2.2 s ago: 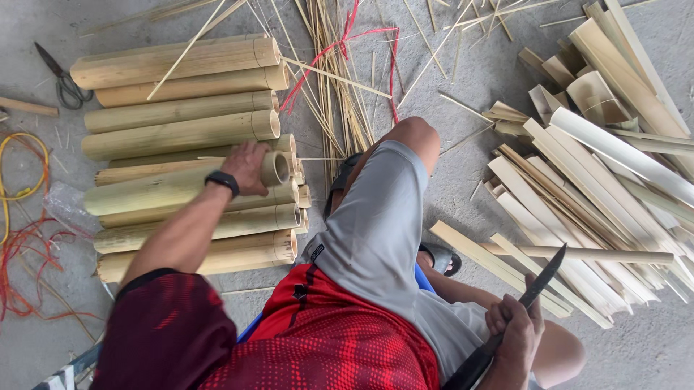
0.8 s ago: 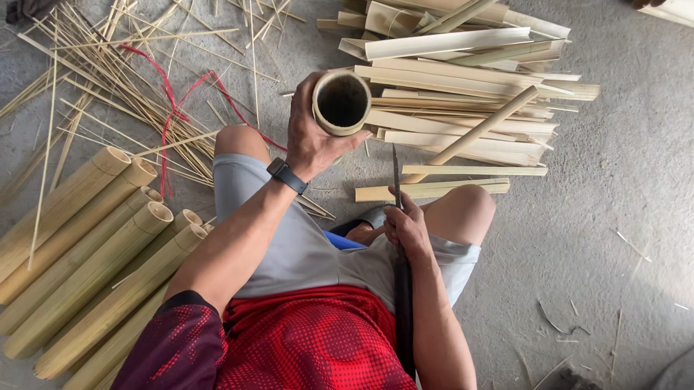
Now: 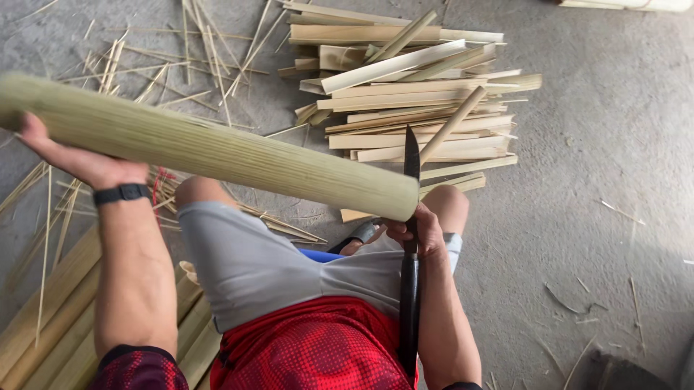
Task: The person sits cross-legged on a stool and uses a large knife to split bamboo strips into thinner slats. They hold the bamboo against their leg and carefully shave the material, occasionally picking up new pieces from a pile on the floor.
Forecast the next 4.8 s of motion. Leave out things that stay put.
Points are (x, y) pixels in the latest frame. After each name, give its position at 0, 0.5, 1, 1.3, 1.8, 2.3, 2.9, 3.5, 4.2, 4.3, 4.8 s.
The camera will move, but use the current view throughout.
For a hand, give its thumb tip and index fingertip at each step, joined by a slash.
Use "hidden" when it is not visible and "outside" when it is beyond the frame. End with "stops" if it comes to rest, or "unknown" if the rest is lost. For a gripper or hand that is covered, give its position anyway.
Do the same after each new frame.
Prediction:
large knife with black handle: (411, 247) (393, 221) (385, 226) (381, 231) (382, 236) (375, 221) (342, 228) (342, 226) (347, 236) (347, 233) (339, 219)
green bamboo tube section: (211, 148) (350, 190) (343, 196) (337, 188) (304, 170) (306, 165) (311, 159) (315, 161) (309, 162) (313, 162) (303, 157)
left hand: (30, 129)/(64, 101) (325, 185)/(317, 152) (332, 191)/(334, 173) (322, 180)/(323, 161) (297, 179)/(287, 160) (307, 178)/(306, 163) (318, 182)/(316, 170) (317, 183)/(309, 170) (310, 184)/(304, 168) (309, 185)/(305, 169) (301, 175)/(295, 155)
right hand: (407, 197)/(393, 205) (372, 194)/(369, 192) (356, 200)/(362, 197) (356, 188)/(361, 175) (369, 193)/(368, 191) (352, 200)/(347, 155) (322, 198)/(341, 148) (326, 201)/(343, 148) (334, 214)/(349, 175) (334, 214)/(348, 179) (325, 199)/(339, 160)

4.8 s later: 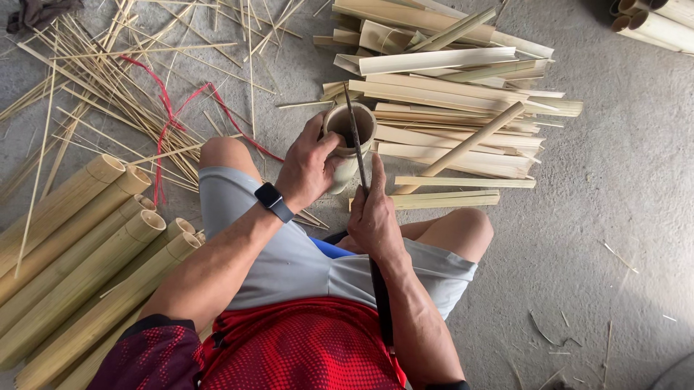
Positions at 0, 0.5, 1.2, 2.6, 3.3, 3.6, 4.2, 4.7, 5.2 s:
large knife with black handle: (369, 217) (367, 206) (384, 238) (377, 210) (393, 204) (414, 208) (421, 158) (484, 211) (498, 222)
green bamboo tube section: (347, 144) (346, 143) (360, 158) (362, 137) (390, 114) (388, 113) (379, 150) (417, 185) (426, 182)
bamboo half with dark interior: hidden hidden hidden hidden hidden hidden (314, 149) (232, 127) (176, 229)
left hand: (339, 162)/(340, 141) (342, 155)/(340, 137) (345, 178)/(353, 166) (341, 158)/(351, 144) (375, 137)/(379, 124) (364, 139)/(360, 123) (313, 174)/(298, 155) (168, 122)/(155, 112) (82, 259)/(70, 256)
right hand: (359, 192)/(382, 156) (358, 178)/(377, 141) (370, 210)/(381, 207) (367, 194)/(376, 191) (385, 224)/(381, 219) (402, 221)/(401, 214) (399, 143)/(414, 140) (468, 198)/(462, 210) (484, 214)/(476, 217)

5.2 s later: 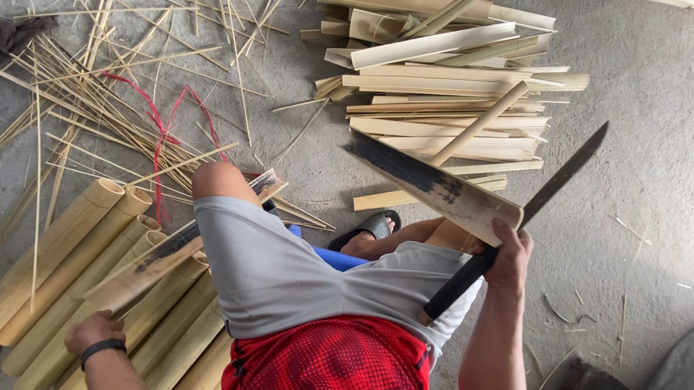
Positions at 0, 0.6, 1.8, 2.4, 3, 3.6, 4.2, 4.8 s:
large knife with black handle: (515, 227) (490, 238) (434, 268) (386, 255) (382, 255) (379, 248) (378, 256) (370, 244)
green bamboo tube section: (436, 186) (300, 166) (334, 171) (345, 176) (350, 175) (347, 174) (332, 164) (335, 170)
left hand: (88, 291)/(75, 287) (60, 152)/(114, 58) (367, 212)/(334, 134) (364, 203)/(363, 192) (365, 206)/(366, 193) (364, 208)/(368, 193) (351, 193)/(350, 181) (353, 201)/(358, 188)
right hand: (500, 221)/(490, 221) (510, 232)/(491, 235) (430, 232)/(436, 205) (371, 230)/(379, 180) (369, 233)/(380, 182) (368, 242)/(379, 183) (362, 219)/(368, 175) (361, 231)/(375, 174)

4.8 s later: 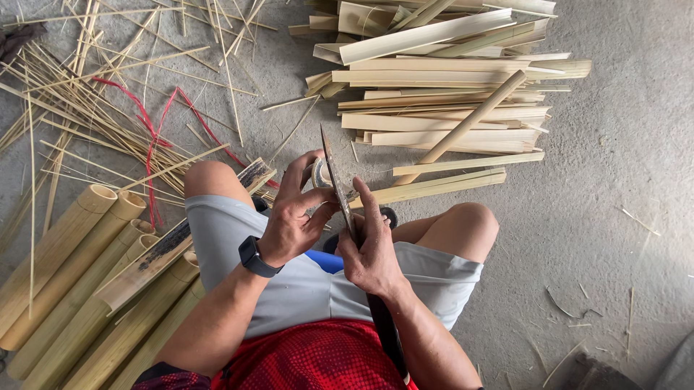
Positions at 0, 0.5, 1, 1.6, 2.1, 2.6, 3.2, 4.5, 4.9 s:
large knife with black handle: (359, 249) (354, 252) (359, 248) (438, 242) (442, 241) (521, 209) (357, 259) (357, 259) (348, 255)
green bamboo tube section: (320, 177) (313, 184) (310, 169) (290, 201) (303, 216) (301, 210) (308, 187) (298, 186) (308, 192)
left hand: (340, 207)/(343, 194) (328, 207)/(326, 199) (332, 195)/(322, 187) (285, 242)/(279, 232) (300, 263)/(297, 252) (300, 253)/(298, 241) (326, 211)/(326, 203) (320, 210)/(319, 203) (323, 216)/(324, 209)
right hand: (350, 236)/(362, 178) (339, 230)/(348, 172) (341, 210)/(350, 168) (434, 204)/(436, 166) (439, 204)/(433, 165) (525, 173)/(567, 142) (344, 241)/(343, 187) (340, 229)/(343, 181) (339, 244)/(349, 182)

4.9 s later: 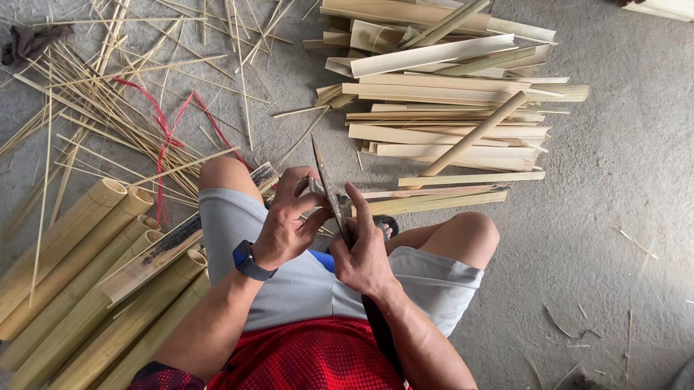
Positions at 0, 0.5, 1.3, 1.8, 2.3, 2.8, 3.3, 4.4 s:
green bamboo tube section: (318, 190) (322, 191) (330, 189) (336, 196) (337, 194) (341, 201) (350, 209) (353, 198)
right hand: (345, 241)/(356, 183) (348, 247)/(354, 187) (351, 239)/(366, 182) (349, 243)/(366, 183) (347, 227)/(365, 179) (349, 241)/(376, 182) (352, 246)/(377, 188) (352, 240)/(383, 180)

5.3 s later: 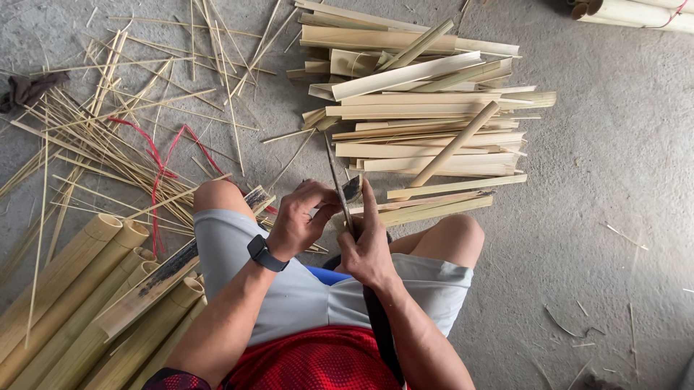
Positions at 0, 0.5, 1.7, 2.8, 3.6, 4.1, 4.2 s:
right hand: (350, 235)/(371, 180) (352, 239)/(374, 182) (344, 233)/(358, 184) (343, 238)/(371, 179) (343, 238)/(368, 181) stops

